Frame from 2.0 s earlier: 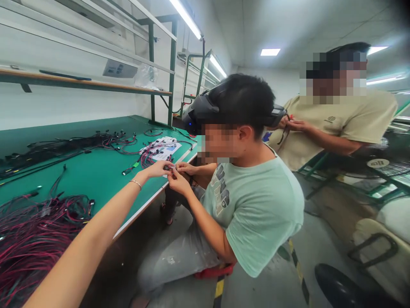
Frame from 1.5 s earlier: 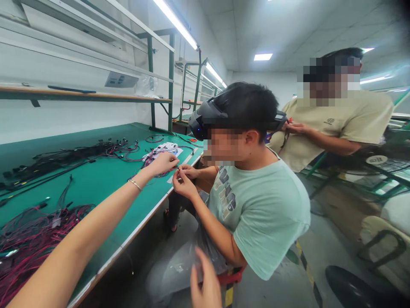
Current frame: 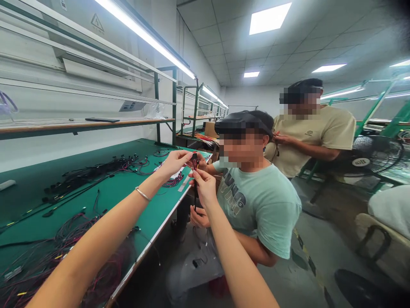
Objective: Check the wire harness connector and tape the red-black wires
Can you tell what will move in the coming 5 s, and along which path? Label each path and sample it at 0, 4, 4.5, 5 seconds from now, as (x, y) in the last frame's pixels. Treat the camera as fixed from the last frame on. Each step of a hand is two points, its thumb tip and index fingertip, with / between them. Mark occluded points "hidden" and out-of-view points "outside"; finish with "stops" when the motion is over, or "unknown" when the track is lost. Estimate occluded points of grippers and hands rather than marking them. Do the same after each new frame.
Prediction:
left hand: (195, 154)/(195, 159) (126, 238)/(112, 229) (105, 268)/(104, 249) (147, 205)/(147, 203)

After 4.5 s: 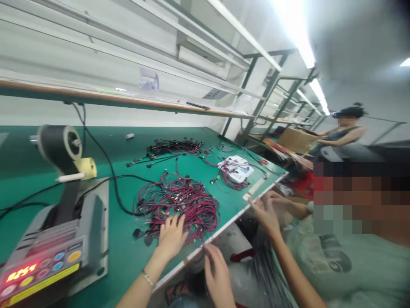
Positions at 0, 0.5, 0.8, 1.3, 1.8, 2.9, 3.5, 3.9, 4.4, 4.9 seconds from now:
black-sleeved wire harness with green label: (217, 177) (219, 177) (220, 164) (226, 119) (223, 281) outside outside (219, 293) (220, 289) outside
left hand: (186, 233)/(184, 216) (230, 204)/(228, 200) (227, 154)/(226, 153) (226, 88)/(229, 90) outside (246, 307)/(244, 282) (233, 265)/(226, 261) (218, 249)/(212, 246) (220, 246)/(215, 244) (227, 251)/(217, 249)
right hand: (217, 238)/(215, 227) (265, 205)/(253, 200) (268, 194)/(257, 191) (215, 205)/(211, 202) (231, 226)/(224, 229) outside outside (230, 299)/(215, 290) (231, 301)/(220, 287) outside

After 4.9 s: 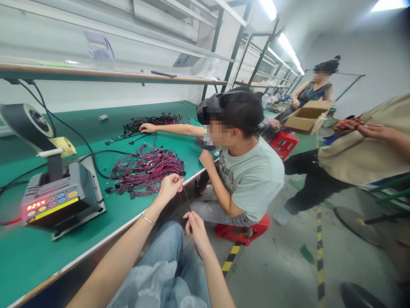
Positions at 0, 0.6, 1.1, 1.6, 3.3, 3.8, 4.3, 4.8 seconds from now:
black-sleeved wire harness with green label: (191, 221) (191, 227) (189, 224) (185, 226) (166, 245) (168, 246) (168, 246) (182, 228)
left hand: (187, 179)/(182, 181) (193, 193)/(188, 190) (188, 190)/(186, 188) (181, 186)/(181, 189) (166, 202)/(166, 206) (166, 205)/(166, 210) (166, 202)/(166, 203) (169, 176)/(170, 179)
right hand: (189, 212)/(184, 217) (191, 217)/(186, 224) (188, 220)/(183, 226) (185, 224)/(180, 230) unknown

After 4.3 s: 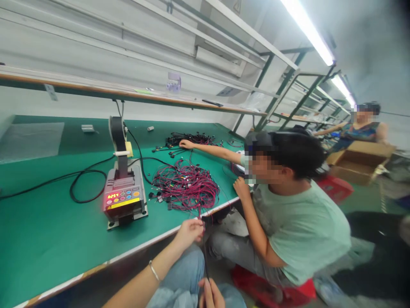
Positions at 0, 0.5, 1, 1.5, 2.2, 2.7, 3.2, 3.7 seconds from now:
black-sleeved wire harness with green label: (207, 276) (219, 260) (224, 248) (222, 246) (220, 250) (224, 253) (217, 240) (211, 224)
left hand: (207, 225)/(204, 225) (207, 197)/(208, 200) (210, 193)/(209, 198) (210, 197)/(209, 197) (209, 196)/(208, 202) (216, 204)/(212, 205) (211, 199)/(207, 200) (204, 187)/(201, 189)

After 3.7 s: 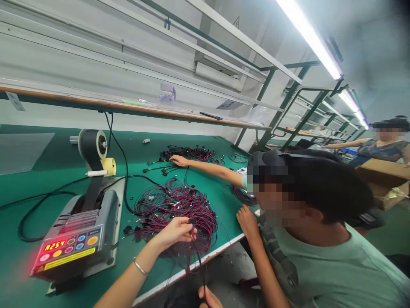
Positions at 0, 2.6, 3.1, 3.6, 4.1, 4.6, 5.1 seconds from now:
black-sleeved wire harness with green label: (204, 287) (216, 236) stops
black-sleeved wire harness with connector: hidden (187, 168) (194, 171) (190, 163) (185, 159) (181, 161) (181, 163)
left hand: (195, 227)/(192, 227) (195, 169)/(193, 168) (199, 170)/(198, 171) (189, 162)/(189, 162) (185, 157)/(186, 158) (179, 157)/(181, 157) (179, 163)/(181, 159)
right hand: (250, 207)/(246, 210) (218, 221)/(209, 226) stops

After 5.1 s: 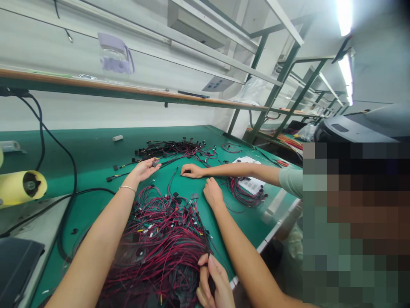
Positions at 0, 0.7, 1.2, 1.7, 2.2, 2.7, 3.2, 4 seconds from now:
black-sleeved wire harness with connector: (157, 163) (161, 171) (154, 171) (149, 168) (155, 172) (154, 176) (158, 174) (157, 170)
left hand: (154, 163)/(156, 158) (163, 165)/(165, 166) (156, 164)/(157, 167) (149, 161)/(152, 163) (156, 168)/(156, 169) (158, 169)/(159, 171) (161, 172)/(160, 173) (158, 168)/(156, 167)
right hand: (211, 259)/(202, 265) (198, 201)/(192, 200) (165, 149)/(154, 152) unknown

